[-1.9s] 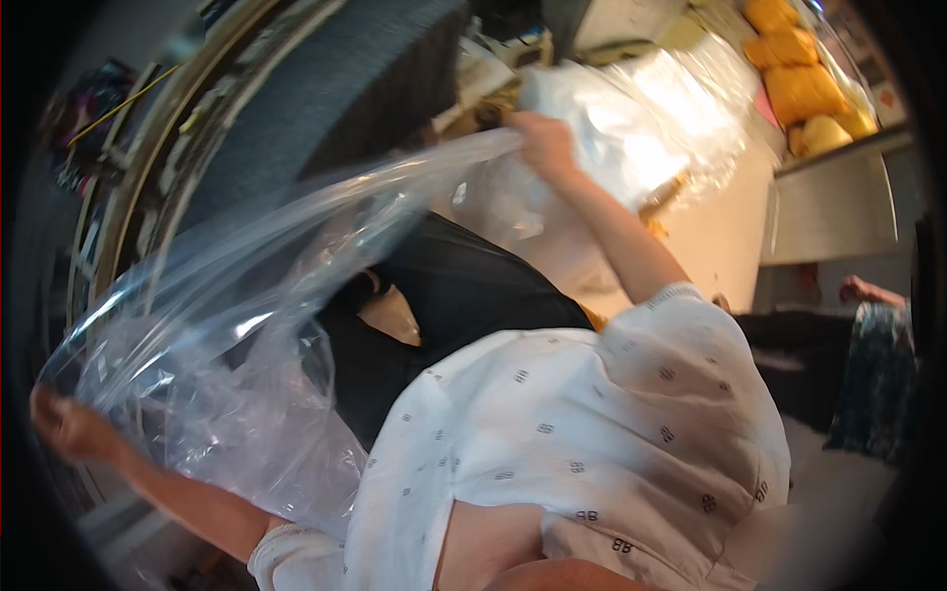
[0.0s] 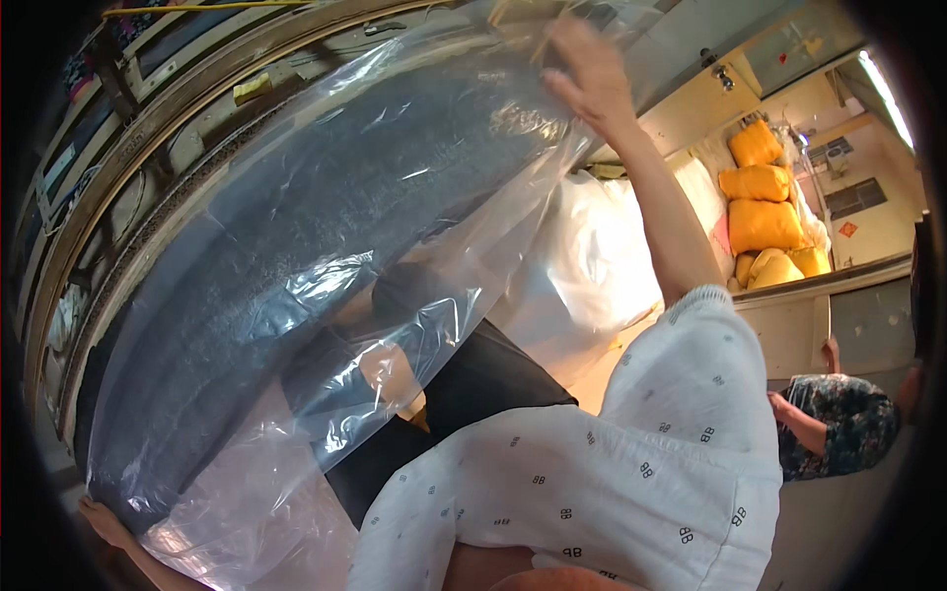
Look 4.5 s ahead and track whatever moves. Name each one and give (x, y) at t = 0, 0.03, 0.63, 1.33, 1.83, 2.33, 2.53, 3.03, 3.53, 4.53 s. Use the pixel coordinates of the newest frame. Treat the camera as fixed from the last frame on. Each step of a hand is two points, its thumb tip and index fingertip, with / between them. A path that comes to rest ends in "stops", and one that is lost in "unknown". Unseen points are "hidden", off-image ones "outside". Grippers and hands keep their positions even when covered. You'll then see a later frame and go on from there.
clear plastic sheet: (340, 273) (340, 274) (327, 284) (359, 225) (362, 235) (363, 230) (366, 220) (364, 204) (271, 255) (271, 255)
clear plastic sheet: (599, 251) (599, 251) (599, 251) (599, 251) (584, 292) (584, 292) (587, 296) (605, 295) (675, 315) (347, 498)
left hand: (82, 493)/(78, 494) (82, 495)/(78, 496) (71, 457)/(71, 462) (153, 314)/(144, 280) (145, 318)/(134, 281) (149, 318)/(136, 283) (142, 314)/(131, 280) (137, 294)/(127, 266) (558, 344)/(556, 324) (178, 520)/(167, 522)
right hand: (560, 76)/(564, 58) (551, 88)/(553, 68) (509, 69)/(520, 51) (557, 233)/(571, 212) (611, 281)/(616, 288) (568, 266)/(592, 274) (605, 309)/(609, 313) (649, 299)/(643, 292) (614, 313)/(626, 304) (226, 505)/(173, 494)

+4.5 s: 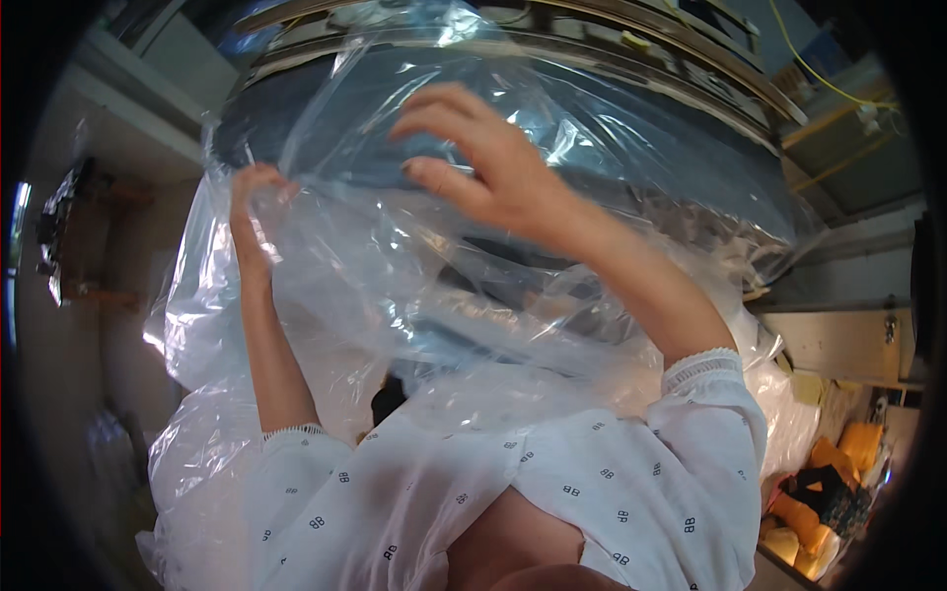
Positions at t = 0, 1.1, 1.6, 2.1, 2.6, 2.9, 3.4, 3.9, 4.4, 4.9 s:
clear plastic sheet: (592, 163) (592, 163) (592, 163) (592, 163) (592, 163) (592, 163) (592, 163) (549, 198) (500, 154) (506, 167)
clear plastic sheet: (459, 303) (421, 244) (421, 240) (417, 245) (483, 286) (554, 288) (559, 280) (550, 292) (515, 245) (522, 227)
left hand: (286, 191)/(277, 181) (283, 90)/(279, 88) (198, 136)/(193, 138) (200, 124)/(201, 123) (217, 109)/(214, 103) (199, 116)/(193, 115) (172, 137)/(169, 145) (126, 183)/(128, 180) (192, 82)/(193, 80) (280, 55)/(276, 57)
right hand: (426, 179)/(405, 125) (444, 163)/(437, 143) (604, 114)/(605, 125) (590, 133)/(592, 131) (677, 354)/(678, 352) (803, 275)/(803, 268) (723, 197)/(730, 174) (724, 163)/(731, 158) (803, 119)/(806, 122) (775, 142)/(777, 143)

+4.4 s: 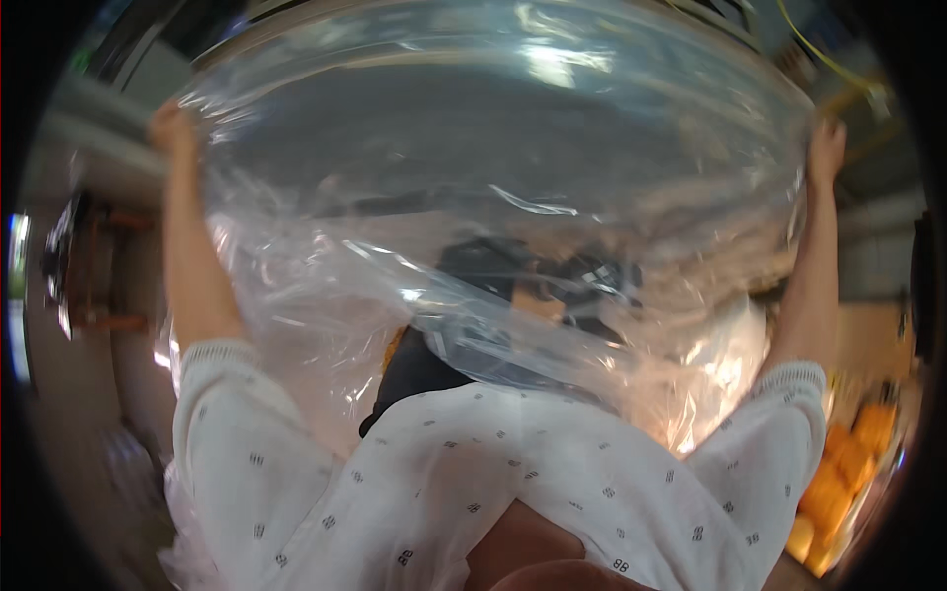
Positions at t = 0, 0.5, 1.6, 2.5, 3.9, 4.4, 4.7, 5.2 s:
clear plastic sheet: (496, 163) (511, 172) (518, 181) (581, 176) (523, 154) (532, 166) (529, 167) (526, 173)
clear plastic sheet: (511, 259) (507, 224) (531, 235) (621, 303) (545, 260) (553, 247) (551, 249) (589, 278)
long wooden heat sealer bar: outside outside outside outside outside (528, 25) (535, 25) outside
left hand: (182, 111)/(183, 108) (265, 75)/(262, 76) (238, 96)/(240, 94) (378, 105)/(372, 108) (293, 64)/(293, 67) (296, 67)/(286, 76) (284, 84)/(294, 89) (278, 101)/(277, 101)
right hand: (822, 117)/(825, 120) (792, 140)/(794, 141) (779, 137)/(787, 140) (763, 172)/(778, 163) (743, 107)/(746, 110) (751, 107)/(761, 119) (766, 107)/(768, 120) (751, 163)/(756, 162)

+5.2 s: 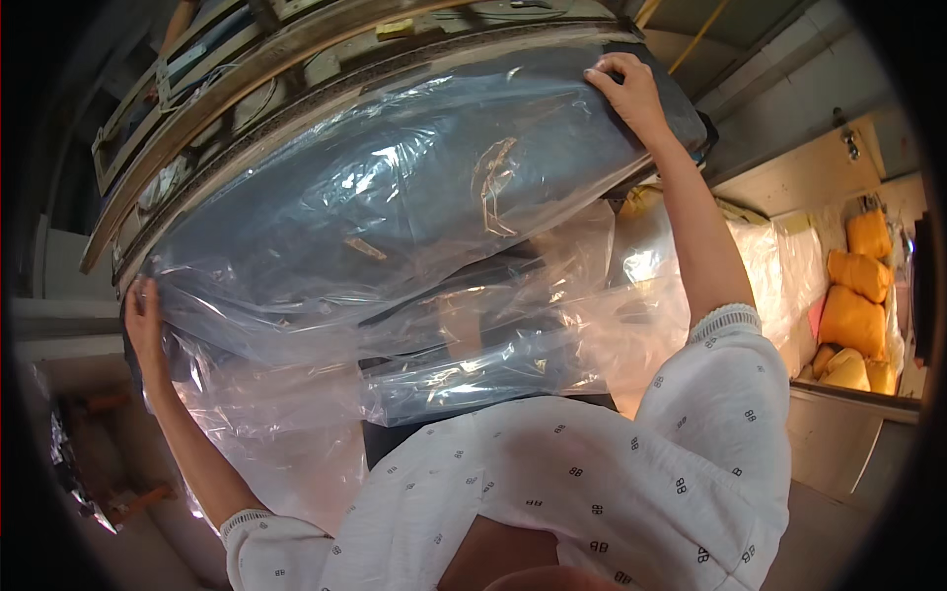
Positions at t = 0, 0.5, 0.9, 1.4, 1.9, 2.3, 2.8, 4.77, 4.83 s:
clear plastic sheet: (392, 207) (323, 267) (303, 258) (256, 335) (324, 332) (395, 364) (471, 487) (506, 347) (515, 342)
clear plastic sheet: (466, 303) (482, 270) (469, 238) (504, 230) (626, 223) (749, 328) stops
left hand: (145, 283)/(147, 280) (344, 100)/(337, 94) (198, 388)/(160, 393) (191, 460)/(182, 447) (421, 446)/(433, 446) (521, 447)/(539, 424) (464, 423)/(461, 400) (139, 262)/(136, 261) (116, 283)/(110, 283)
right hand: (594, 75)/(600, 71) (551, 130)/(531, 100) (552, 142)/(538, 105) (358, 386)/(344, 373) outside (496, 399)/(472, 384) (535, 437)/(517, 421) (815, 337)/(818, 333) (816, 290)/(816, 296)

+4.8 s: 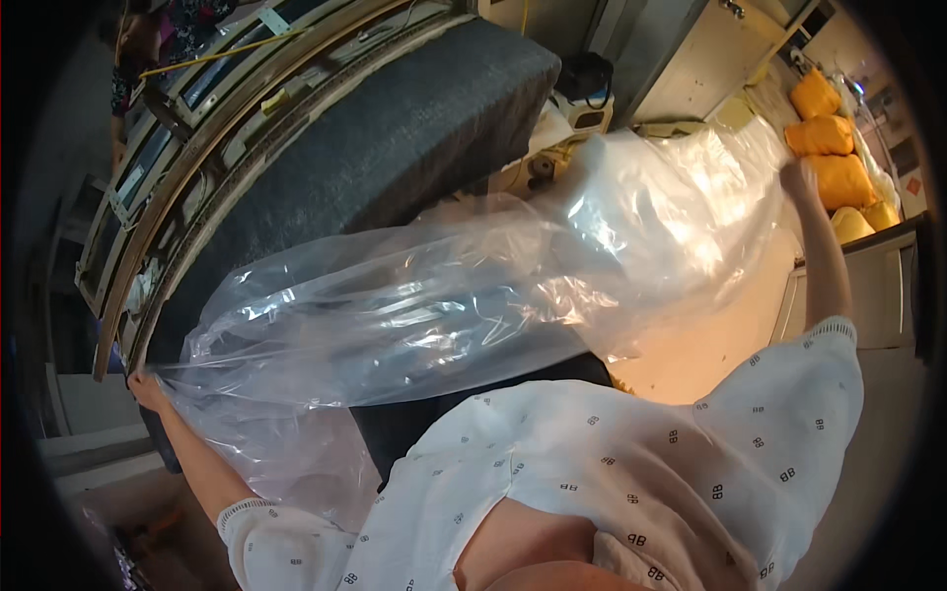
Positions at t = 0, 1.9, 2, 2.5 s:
clear plastic sheet: (451, 303) (381, 239) (379, 240) (360, 231)
clear plastic sheet: (303, 451) (303, 451) (303, 451) (269, 419)
left hand: (138, 369)/(133, 371) (145, 390)/(146, 390) (144, 392)/(144, 392) (147, 381)/(146, 380)
right hand: (786, 165)/(789, 171) (329, 399)/(307, 363) (326, 405)/(307, 373) (318, 395)/(324, 402)

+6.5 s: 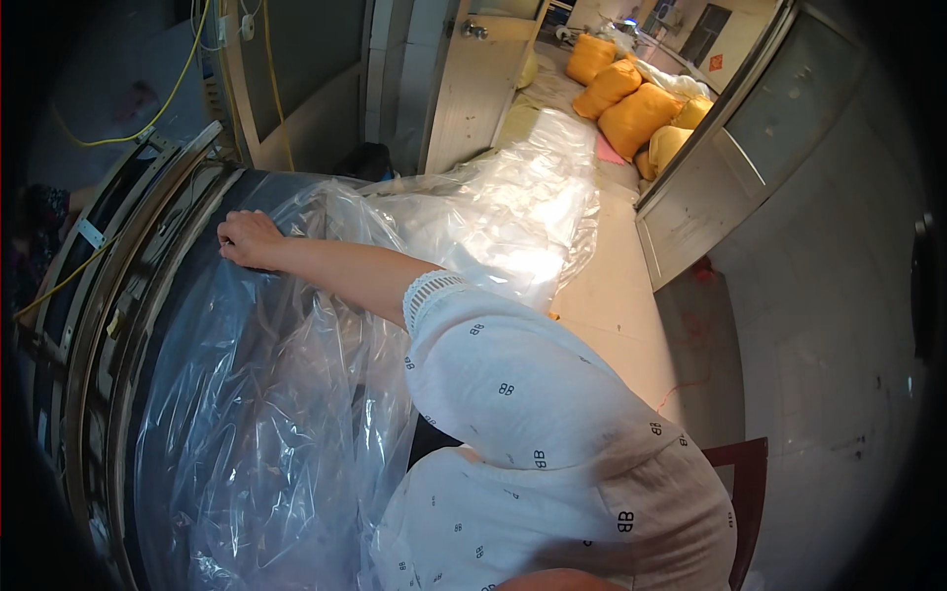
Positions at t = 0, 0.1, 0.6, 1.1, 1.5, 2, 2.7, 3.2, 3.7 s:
clear plastic sheet: (259, 384) (259, 386) (242, 422) (243, 448) (192, 446) (208, 484) (195, 465) (192, 491) (187, 507)
clear plastic sheet: (296, 465) (296, 467) (289, 504) (283, 522) (251, 520) (281, 527) (267, 504) (259, 521) (250, 535)
long wooden heat sealer bar: (92, 332) (92, 332) (92, 332) (92, 332) (92, 332) (92, 332) (86, 391) (102, 447) (84, 437)
right hand: (225, 255)/(228, 248) (224, 256)/(228, 249) (231, 246)/(236, 237) (216, 248)/(219, 235) (185, 140)/(185, 143) (250, 159)/(252, 155) (238, 157)/(250, 147) (242, 136)/(246, 137) (246, 167)/(252, 155)

